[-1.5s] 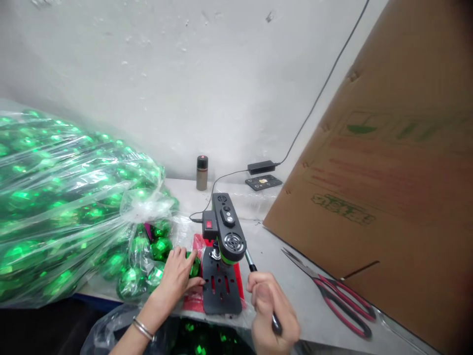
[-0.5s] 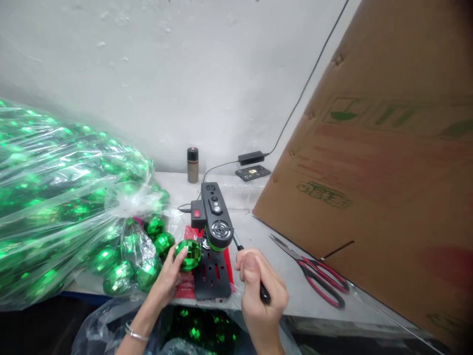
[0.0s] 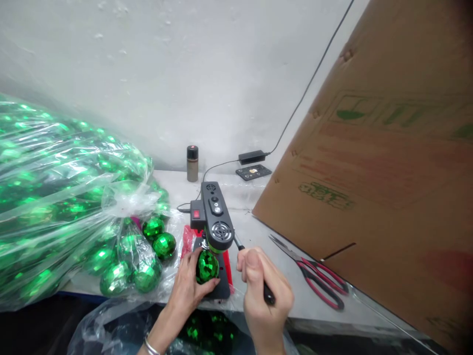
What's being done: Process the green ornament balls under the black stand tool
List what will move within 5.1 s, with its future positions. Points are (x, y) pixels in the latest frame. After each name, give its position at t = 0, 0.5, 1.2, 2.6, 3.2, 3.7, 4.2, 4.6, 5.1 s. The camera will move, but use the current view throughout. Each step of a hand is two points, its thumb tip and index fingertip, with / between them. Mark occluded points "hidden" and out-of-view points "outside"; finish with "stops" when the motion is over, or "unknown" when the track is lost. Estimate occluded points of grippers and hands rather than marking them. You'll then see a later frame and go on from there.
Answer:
green faceted ornament ball: (207, 266) (212, 268) (213, 267) (214, 266) (213, 316) hidden hidden hidden hidden
green faceted ornament ball: (164, 246) (164, 246) (164, 246) (164, 246) (164, 246) (173, 249) (192, 262) (205, 266) (211, 266)
black-handled drill press lever: (254, 272) (256, 276) (253, 284) (239, 285) (252, 277) (251, 279) (255, 271) (255, 274) (256, 279)
left hand: (211, 277)/(201, 248) (220, 278)/(205, 250) (219, 277)/(206, 250) (220, 276)/(207, 251) (214, 315)/(195, 278) (184, 243)/(178, 237) (198, 262)/(187, 250) (213, 277)/(201, 252) (219, 280)/(206, 253)
right hand: (247, 255)/(241, 286) (248, 262)/(238, 284) (247, 279)/(237, 298) (243, 288)/(229, 302) (247, 261)/(237, 285) (245, 267)/(237, 288) (248, 251)/(240, 278) (248, 258)/(241, 284) (248, 266)/(239, 290)

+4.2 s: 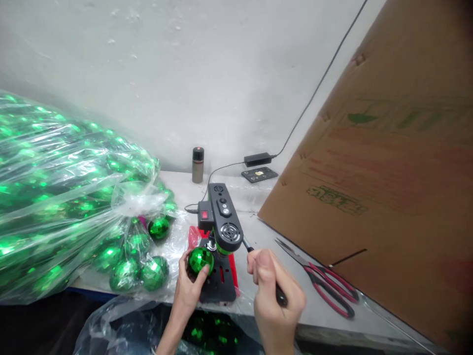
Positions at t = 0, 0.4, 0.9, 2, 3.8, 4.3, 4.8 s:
green faceted ornament ball: (200, 262) (214, 271) (219, 273) (220, 272) hidden hidden hidden
green faceted ornament ball: (159, 227) (159, 227) (159, 227) (159, 227) (159, 227) (157, 225) (180, 241)
black-handled drill press lever: (265, 274) (266, 277) (266, 282) (260, 288) hidden hidden (262, 276)
left hand: (204, 263)/(192, 251) (218, 279)/(206, 253) (224, 283)/(211, 255) (224, 282)/(212, 256) unknown
right hand: (258, 253)/(250, 281) (258, 260)/(251, 287) (258, 268)/(249, 293) (263, 281)/(249, 306) unknown

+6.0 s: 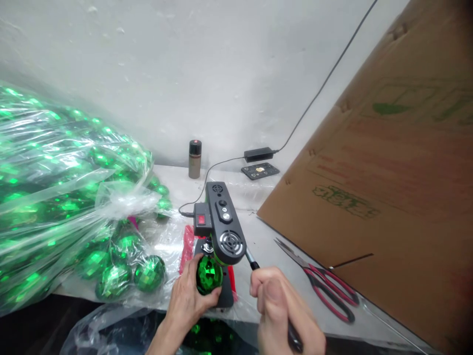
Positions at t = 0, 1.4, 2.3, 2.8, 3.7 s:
green faceted ornament ball: (209, 274) (215, 274) (216, 274) (215, 273) (209, 295)
black-handled drill press lever: (274, 303) (264, 302) (263, 300) (262, 299) (273, 293)
left hand: (212, 287)/(202, 255) (221, 288)/(209, 254) (221, 289)/(210, 254) (221, 288)/(210, 254) (217, 312)/(202, 272)
right hand: (264, 277)/(258, 316) (271, 296)/(251, 324) (266, 301)/(246, 322) (267, 302)/(245, 322) (269, 276)/(258, 317)

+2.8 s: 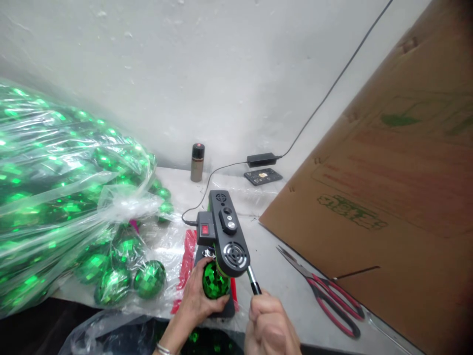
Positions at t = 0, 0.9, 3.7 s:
green faceted ornament ball: (216, 280) (209, 301) hidden
black-handled drill press lever: (265, 311) (279, 315) (267, 306)
clear plastic bag of green ornaments: (70, 197) (70, 197) outside
left hand: (221, 296)/(210, 259) (217, 320)/(202, 279) (87, 211)/(63, 209)
right hand: (272, 317)/(248, 337) (274, 291)/(263, 335) (118, 234)/(101, 213)

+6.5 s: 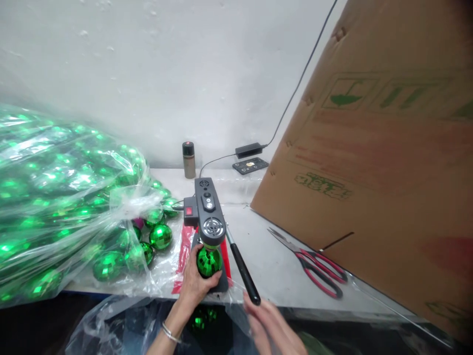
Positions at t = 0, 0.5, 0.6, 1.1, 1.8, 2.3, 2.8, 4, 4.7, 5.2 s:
green faceted ornament ball: (160, 237) (160, 237) (160, 237) (160, 237) (160, 237) (160, 237) (160, 237) (185, 243) (207, 264) (214, 268)
left hand: (218, 270)/(203, 246) (220, 274)/(205, 248) (220, 275)/(205, 249) (221, 276)/(207, 250) (220, 276)/(207, 250) (220, 276)/(207, 250) (222, 278)/(208, 251) (184, 240)/(180, 232) (211, 272)/(198, 248) (219, 277)/(206, 250)
right hand: (252, 316)/(241, 302) (234, 266)/(222, 268) (237, 266)/(229, 280) (239, 267)/(231, 286) stops

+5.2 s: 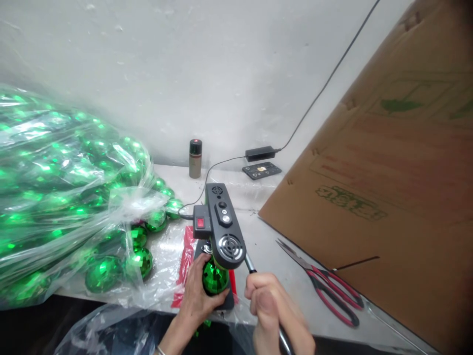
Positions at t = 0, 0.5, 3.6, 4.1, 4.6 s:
green faceted ornament ball: (155, 219) (155, 219) (168, 233) (203, 270) (189, 265)
left hand: (220, 287)/(207, 257) (220, 287)/(209, 257) (174, 228)/(163, 220) (209, 276)/(195, 249) (188, 260)/(183, 251)
right hand: (258, 287)/(248, 319) (262, 292)/(246, 323) (258, 283)/(245, 309) (258, 273)/(247, 305) (261, 278)/(249, 308)

